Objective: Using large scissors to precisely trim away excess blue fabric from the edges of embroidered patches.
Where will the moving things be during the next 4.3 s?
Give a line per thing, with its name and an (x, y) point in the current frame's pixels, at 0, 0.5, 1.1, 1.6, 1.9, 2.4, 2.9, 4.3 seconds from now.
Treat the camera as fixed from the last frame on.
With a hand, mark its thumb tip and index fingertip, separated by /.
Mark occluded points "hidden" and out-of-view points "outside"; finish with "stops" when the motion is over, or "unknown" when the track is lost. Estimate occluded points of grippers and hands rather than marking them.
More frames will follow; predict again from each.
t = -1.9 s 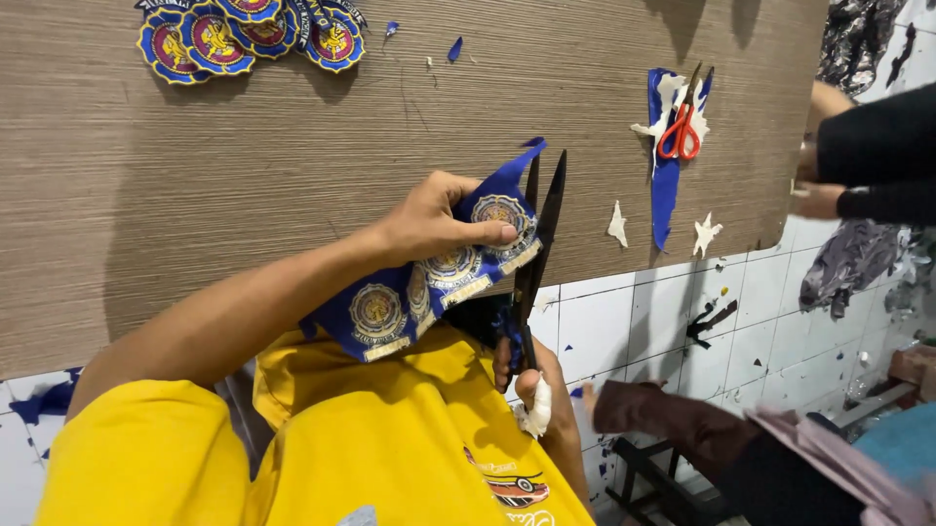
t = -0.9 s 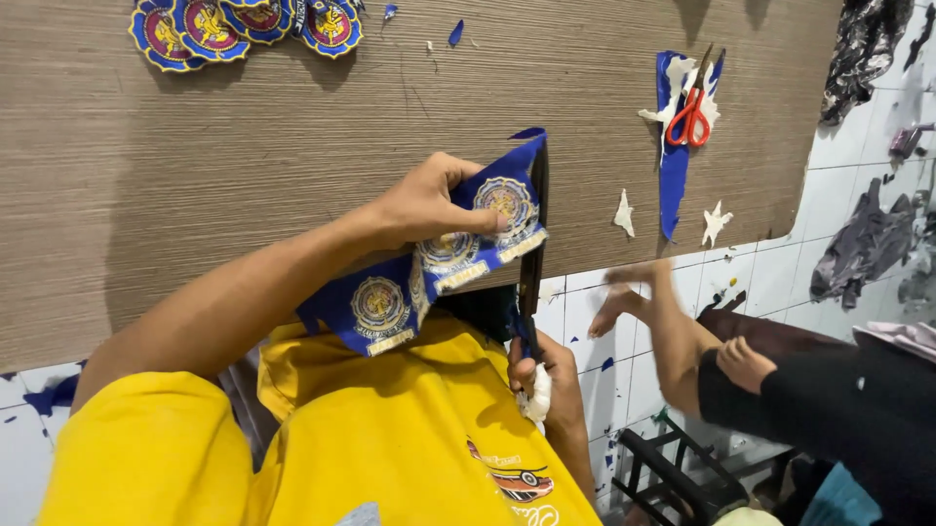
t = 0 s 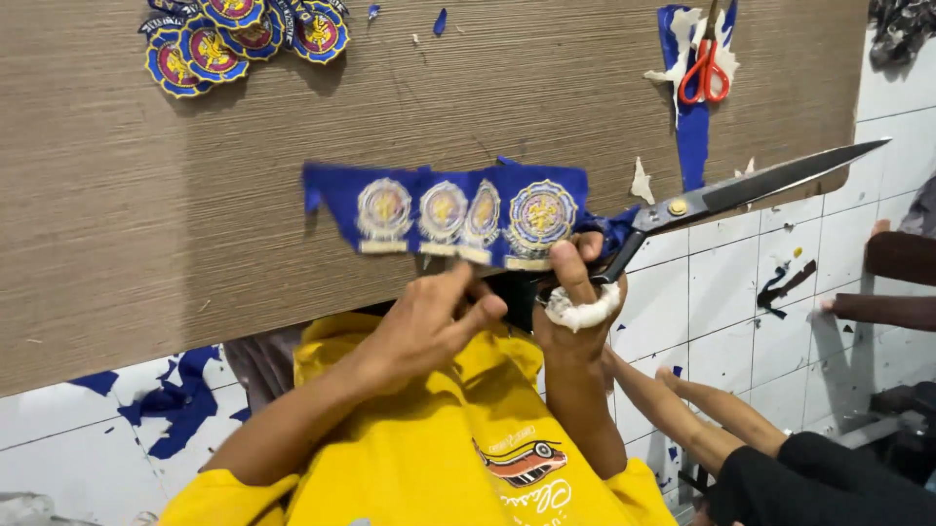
large black scissors: (702, 202) (699, 180) (705, 157) (511, 312) (494, 292) (485, 278) (489, 276) (507, 276)
blue fabric strip of embroidered patches: (450, 212) (418, 208) (453, 214) (371, 171) (372, 180) (367, 193) (372, 191) (411, 223)
left hand: (506, 298)/(487, 303) (472, 229)/(442, 191) (499, 243)/(459, 209) (444, 190)/(405, 143) (444, 217)/(443, 187) (435, 221)/(435, 201) (435, 223)/(440, 206) (460, 217)/(411, 182)
right hand: (547, 241)/(566, 258) (538, 241)/(569, 254) (558, 220)/(587, 232) (552, 405)/(522, 392) (536, 392)/(512, 379) (514, 380)/(502, 367) (521, 381)/(506, 367) (536, 383)/(525, 366)

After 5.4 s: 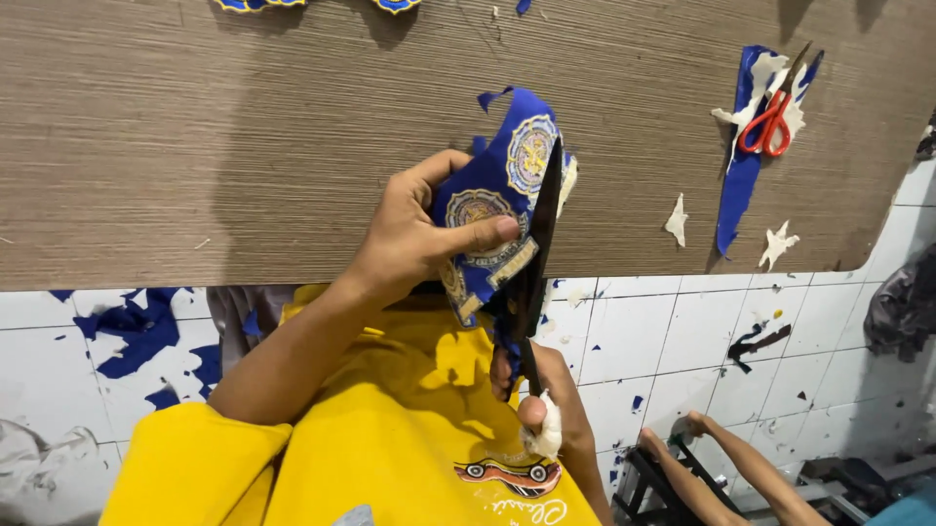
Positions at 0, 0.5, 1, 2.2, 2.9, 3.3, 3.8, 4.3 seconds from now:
large black scissors: (529, 292) (527, 289) (527, 285) (529, 311) (537, 283) (646, 227) (840, 276) (770, 213)
blue fabric strip of embroidered patches: (491, 212) (491, 212) (489, 206) (465, 243) (479, 252) (508, 263) (571, 251) (551, 192)
single embroidered patch on blue fabric: hidden hidden hidden hidden hidden (524, 161) (532, 139) (532, 139)
left hand: (515, 228)/(497, 184) (512, 230)/(491, 182) (507, 223)/(487, 169) (485, 262)/(500, 208) (520, 267)/(515, 239) (535, 303)/(554, 138) (532, 260)/(519, 275) (537, 200)/(523, 195)
right hand: (539, 408)/(505, 386) (532, 409)/(504, 384) (528, 395)/(509, 378) (573, 439)/(531, 407) (569, 413)/(535, 389) (566, 323)/(555, 302) (621, 264)/(648, 297) (624, 289)/(633, 296)

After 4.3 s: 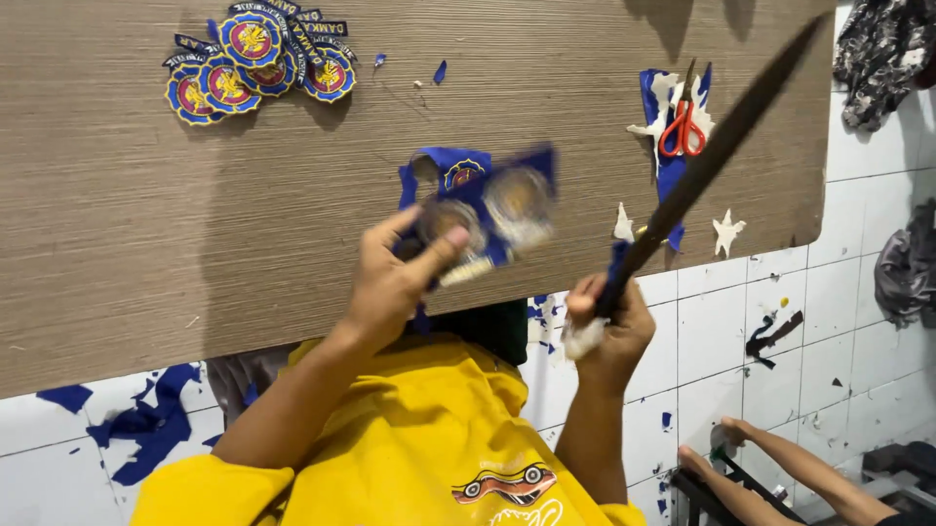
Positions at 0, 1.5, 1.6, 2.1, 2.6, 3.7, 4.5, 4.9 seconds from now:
large black scissors: (676, 205) (487, 316) (486, 312) (483, 302) (485, 301) (493, 295) stops
blue fabric strip of embroidered patches: (483, 222) (402, 214) (403, 212) (405, 214) (405, 214) (432, 235) (423, 244) (420, 250)
left hand: (472, 231)/(460, 229) (440, 246)/(403, 190) (440, 249)/(401, 191) (441, 250)/(407, 189) (442, 250)/(406, 188) (449, 250)/(427, 236) (434, 244)/(427, 226) (423, 231)/(424, 233)
right hand: (570, 294)/(586, 300) (521, 417)/(503, 400) (519, 413)/(503, 397) (517, 410)/(503, 393) (516, 409)/(509, 393) (527, 403)/(498, 387) (523, 397)/(514, 387) (518, 393)/(520, 396)

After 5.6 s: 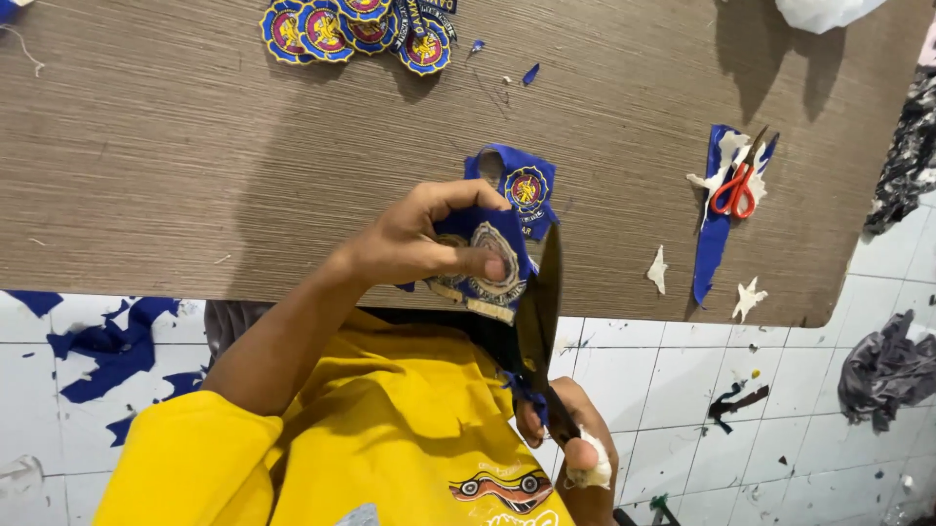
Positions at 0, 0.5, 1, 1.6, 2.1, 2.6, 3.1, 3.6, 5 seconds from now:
large black scissors: (538, 343) (553, 325) (554, 289) (743, 278) (725, 294) (534, 336) (534, 322) (537, 309) (532, 305)
blue fabric strip of embroidered patches: (483, 263) (501, 280) (452, 248) (545, 266) (532, 245) (452, 140) (449, 183) (456, 189) (456, 193)
single embroidered patch on blue fabric: hidden hidden (498, 209) (495, 180) stops
left hand: (502, 274)/(509, 230) (526, 304)/(527, 264) (480, 238)/(483, 160) (527, 321)/(524, 287) (524, 263)/(516, 238) (495, 186)/(480, 151) (488, 222)/(481, 203) (496, 237)/(480, 198) (497, 246)/(472, 248)
right hand: (592, 451)/(536, 432) (585, 438)/(515, 405) (544, 389)/(524, 388) (573, 291)/(612, 303) (585, 300)/(589, 321) (568, 444)/(524, 416) (569, 434)/(529, 403) (585, 433)/(529, 406) (560, 428)/(537, 404)

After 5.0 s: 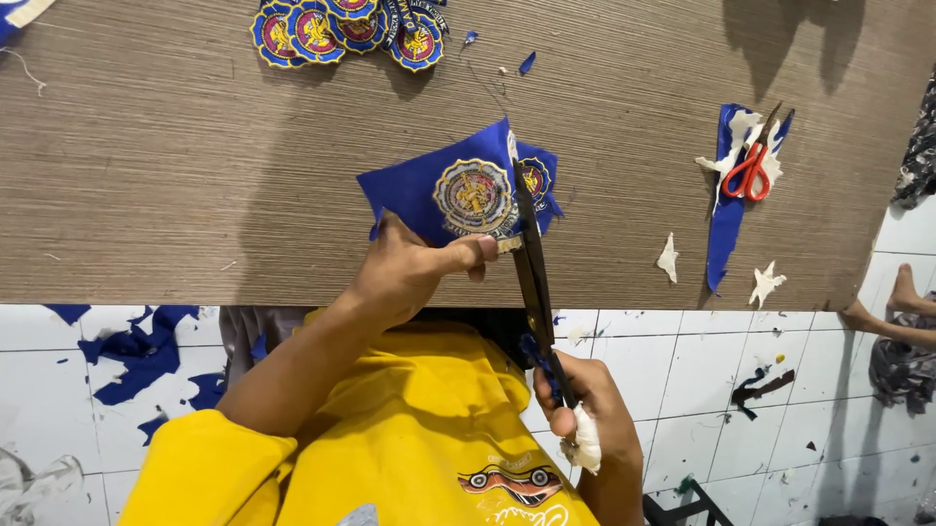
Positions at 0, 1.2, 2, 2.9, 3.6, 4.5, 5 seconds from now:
blue fabric strip of embroidered patches: (453, 190) (489, 236) (509, 222) (490, 241) (501, 229) (516, 221) (516, 219)
left hand: (497, 242)/(473, 245) (515, 262)/(498, 207) (513, 266)/(496, 160) (512, 269)/(486, 163) (508, 264)/(481, 211) (515, 266)/(481, 203) (513, 263)/(474, 199)
right hand: (566, 424)/(546, 398) (574, 420)/(522, 388) (572, 422)/(518, 382) (567, 417)/(523, 361) (569, 424)/(518, 395) (558, 419)/(516, 377) (566, 422)/(520, 396)

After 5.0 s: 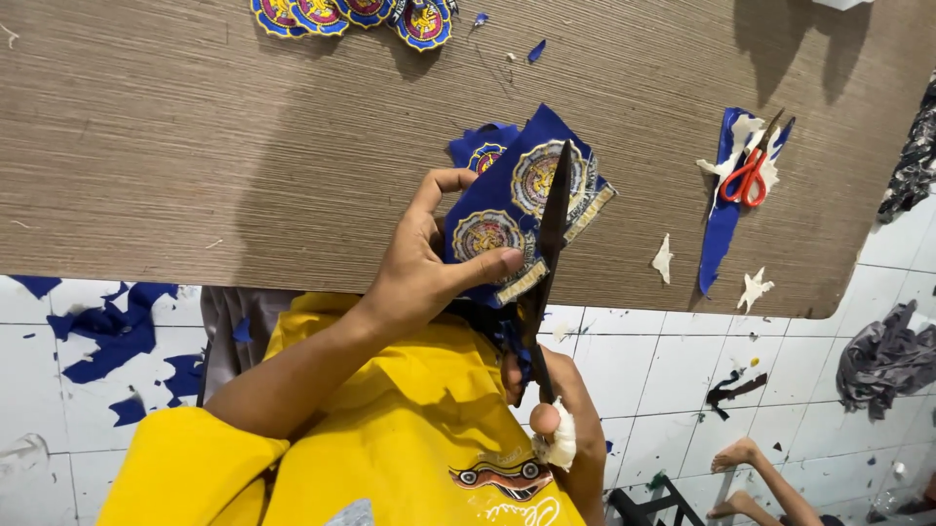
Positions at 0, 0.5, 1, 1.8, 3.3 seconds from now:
large black scissors: (540, 292) (537, 291) (539, 294) (529, 324) (527, 284)
blue fabric strip of embroidered patches: (519, 212) (512, 215) (503, 226) (475, 259) (468, 219)
left hand: (515, 257)/(477, 190) (511, 262)/(473, 187) (506, 266)/(475, 183) (475, 319)/(515, 125) (487, 222)/(487, 156)
right hand: (564, 422)/(513, 392) (564, 423)/(522, 392) (568, 421)/(525, 393) (583, 443)/(531, 427) (550, 406)/(517, 402)

